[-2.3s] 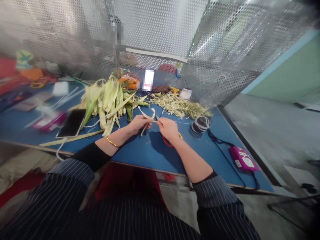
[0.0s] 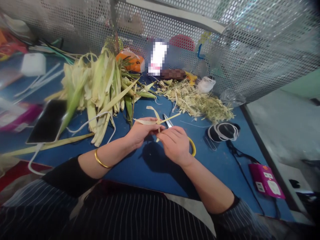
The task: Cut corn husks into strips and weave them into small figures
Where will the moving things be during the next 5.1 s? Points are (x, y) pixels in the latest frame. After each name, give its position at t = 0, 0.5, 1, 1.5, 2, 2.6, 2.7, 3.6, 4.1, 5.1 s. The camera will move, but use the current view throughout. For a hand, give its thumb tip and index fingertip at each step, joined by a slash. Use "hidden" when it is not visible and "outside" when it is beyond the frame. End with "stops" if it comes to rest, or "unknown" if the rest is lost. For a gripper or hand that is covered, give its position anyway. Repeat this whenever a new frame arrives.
woven corn husk strips: (158, 123) (160, 117) (161, 127) (163, 130) (157, 121) (162, 128) (163, 130) (172, 127) (163, 129) (158, 125)
left hand: (160, 126)/(159, 122) (154, 111)/(161, 116) (165, 128)/(164, 127) (167, 131)/(165, 133) (162, 124)/(160, 122) (166, 130)/(165, 131) (167, 131)/(165, 133) (167, 126)/(165, 128) (165, 124)/(163, 128) (161, 123)/(159, 126)
right hand: (162, 137)/(155, 137) (168, 129)/(165, 131) (171, 123)/(168, 125) (170, 124)/(167, 127) (161, 132)/(164, 138) (169, 124)/(168, 125) (169, 124)/(168, 126) (186, 118)/(180, 122) (168, 125)/(168, 130) (171, 123)/(169, 127)

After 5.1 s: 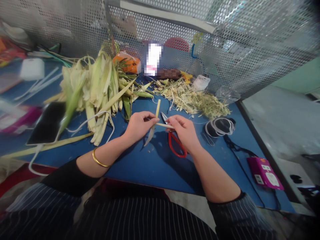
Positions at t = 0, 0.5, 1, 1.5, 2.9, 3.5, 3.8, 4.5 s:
woven corn husk strips: (156, 123) (156, 127) (158, 126) (162, 139) (165, 122) (162, 122) (153, 115) (161, 126)
left hand: (159, 120)/(157, 123) (162, 122)/(156, 131) (162, 125)/(160, 129) (164, 138)/(157, 146) (164, 125)/(166, 124) (163, 125)/(164, 119) (157, 116)/(156, 113) (162, 131)/(165, 132)
right hand: (168, 120)/(166, 124) (168, 122)/(167, 126) (169, 121)/(168, 124) (164, 127)/(165, 130) (166, 125)/(166, 128) (164, 123)/(165, 127) (167, 123)/(166, 125) (168, 127)/(163, 126)

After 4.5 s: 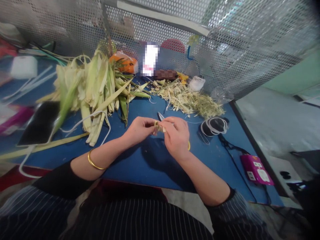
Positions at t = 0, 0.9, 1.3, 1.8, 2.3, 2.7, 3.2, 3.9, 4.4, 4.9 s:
woven corn husk strips: (158, 125) (157, 122) (158, 124) (159, 126) (161, 133) (165, 139) (164, 142) (156, 120) (154, 122) (156, 121)
left hand: (158, 130)/(161, 131) (160, 121)/(156, 119) (159, 125)/(158, 121) (159, 125)/(157, 123) (159, 135)/(162, 135) (167, 141)/(165, 144) (167, 146)/(160, 151) (163, 121)/(159, 126) (161, 119)/(158, 119) (162, 123)/(160, 121)
right hand: (164, 126)/(159, 125) (164, 123)/(164, 122) (163, 123)/(162, 125) (163, 124)/(162, 127) (164, 123)/(164, 126) (167, 121)/(166, 125) (165, 122)/(165, 127) (151, 131)/(149, 132) (149, 136)/(148, 141) (151, 133)/(151, 141)

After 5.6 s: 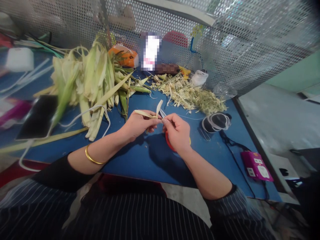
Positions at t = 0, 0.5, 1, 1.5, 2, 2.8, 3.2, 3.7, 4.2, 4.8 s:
woven corn husk strips: (157, 117) (158, 119) (161, 128) (161, 133) (162, 136) (162, 128) (159, 113) (157, 114) (156, 114) (155, 116)
left hand: (163, 121)/(161, 119) (162, 118)/(160, 124) (165, 129)/(162, 133) (164, 134)/(162, 138) (168, 140)/(157, 145) (166, 129)/(164, 134) (163, 119)/(163, 113) (161, 116)/(159, 113) (159, 116)/(161, 115) (159, 117)/(157, 119)
right hand: (164, 119)/(163, 125) (165, 116)/(163, 122) (168, 116)/(168, 122) (165, 117)/(164, 113) (161, 122)/(162, 127) (166, 117)/(166, 122) (179, 112)/(177, 115) (157, 125)/(158, 132) (167, 114)/(169, 112) (160, 123)/(161, 130)

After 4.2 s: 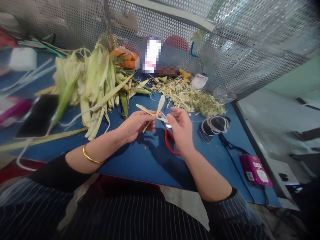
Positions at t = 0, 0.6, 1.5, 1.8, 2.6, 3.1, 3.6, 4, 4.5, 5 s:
woven corn husk strips: (156, 116) (155, 118) (159, 130) (160, 134) (161, 137) (156, 117) (155, 118) (157, 116) (156, 117) (159, 126)
left hand: (159, 118)/(161, 117) (159, 118)/(156, 121) (165, 131)/(161, 136) (163, 135)/(160, 140) (166, 139)/(159, 145) (156, 115)/(154, 119) (156, 117)/(154, 120) (158, 112)/(160, 119) (159, 117)/(156, 121) (163, 127)/(160, 128)
right hand: (166, 116)/(169, 114) (159, 124)/(160, 132) (165, 120)/(165, 127) (164, 120)/(165, 113) (161, 123)/(162, 129) (158, 123)/(155, 127) (159, 122)/(159, 130) (163, 120)/(164, 120) (162, 121)/(163, 127) (162, 120)/(162, 125)

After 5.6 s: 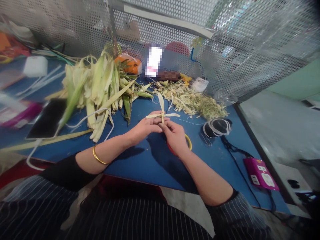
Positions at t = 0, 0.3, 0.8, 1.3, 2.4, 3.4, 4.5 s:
woven corn husk strips: (163, 116) (161, 115) (158, 118) (163, 141) (159, 121) (162, 124) (159, 122)
left hand: (162, 129)/(168, 115) (160, 114)/(164, 113) (160, 119)/(159, 120) (165, 141)/(156, 147) (162, 121)/(166, 120) (165, 125)/(167, 124) (162, 125)/(164, 125)
right hand: (161, 123)/(161, 131) (167, 121)/(167, 128) (162, 127)/(163, 134) (161, 125)/(163, 130) (165, 128)/(161, 128) (165, 123)/(165, 126) (162, 126)/(160, 127)

